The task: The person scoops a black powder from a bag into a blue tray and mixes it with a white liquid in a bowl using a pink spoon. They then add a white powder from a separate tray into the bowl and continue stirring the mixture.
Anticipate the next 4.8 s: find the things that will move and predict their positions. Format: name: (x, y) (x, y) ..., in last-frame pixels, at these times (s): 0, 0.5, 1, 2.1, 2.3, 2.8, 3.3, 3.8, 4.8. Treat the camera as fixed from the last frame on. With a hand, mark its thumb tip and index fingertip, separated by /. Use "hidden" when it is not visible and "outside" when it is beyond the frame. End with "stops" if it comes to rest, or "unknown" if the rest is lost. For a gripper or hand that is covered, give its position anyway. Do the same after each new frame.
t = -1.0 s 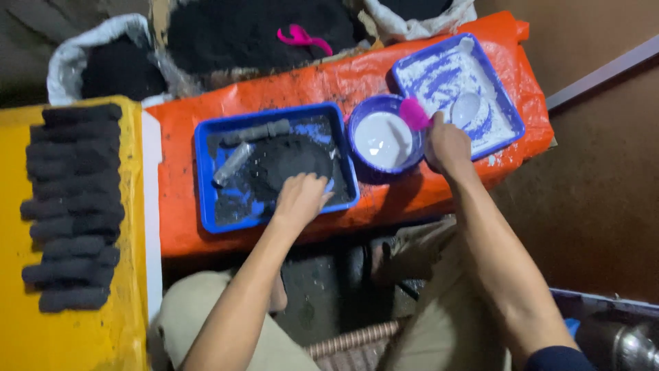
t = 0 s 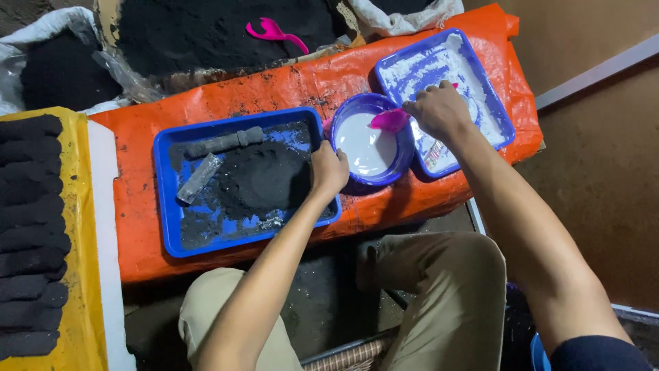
round purple-blue bowl: (371, 139) (360, 127) (334, 120) (230, 128) (210, 125) (179, 118) (188, 115) (192, 112) (218, 127)
pink plastic scoop spoon: (392, 120) (384, 115) (350, 135) (274, 135) (270, 137) (283, 151) (282, 164) (278, 161) (275, 111)
left hand: (338, 151)/(334, 153) (321, 137)/(321, 138) (296, 132)/(295, 133) (199, 147)/(197, 155) (172, 146)/(172, 153) (142, 147)/(147, 152) (159, 141)/(161, 147) (161, 140)/(163, 144) (189, 149)/(191, 152)
right hand: (412, 112)/(410, 115) (396, 106)/(397, 104) (368, 141)/(367, 139) (298, 141)/(298, 136) (294, 142)/(294, 135) (307, 153)/(307, 147) (305, 165)/(302, 161) (301, 163)/(299, 159) (299, 114)/(297, 112)

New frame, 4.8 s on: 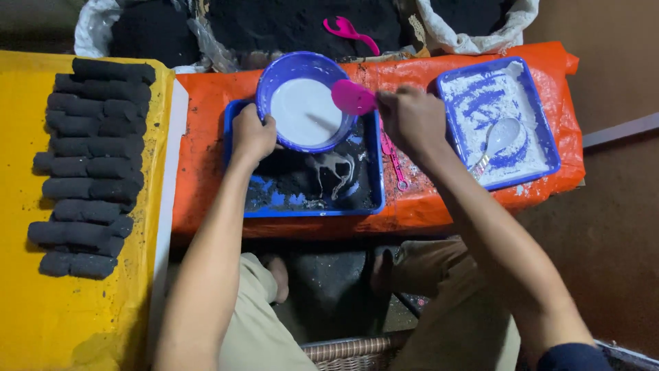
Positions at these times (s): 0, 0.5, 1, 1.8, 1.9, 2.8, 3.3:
round purple-blue bowl: (306, 102) (326, 115) (325, 117) (275, 93) (272, 91) (283, 97) (317, 106)
pink plastic scoop spoon: (357, 98) (357, 119) (331, 141) (344, 140) (337, 144) (346, 128) (342, 117)
left hand: (272, 119)/(270, 122) (286, 122)/(285, 125) (290, 129)/(288, 132) (241, 114)/(239, 117) (239, 113)/(238, 116) (248, 115)/(247, 118) (280, 119)/(283, 122)
right hand: (379, 104)/(376, 103) (379, 119)/(384, 119) (354, 141)/(351, 140) (364, 142)/(364, 138) (356, 149)/(356, 146) (364, 136)/(362, 133) (356, 115)/(358, 107)

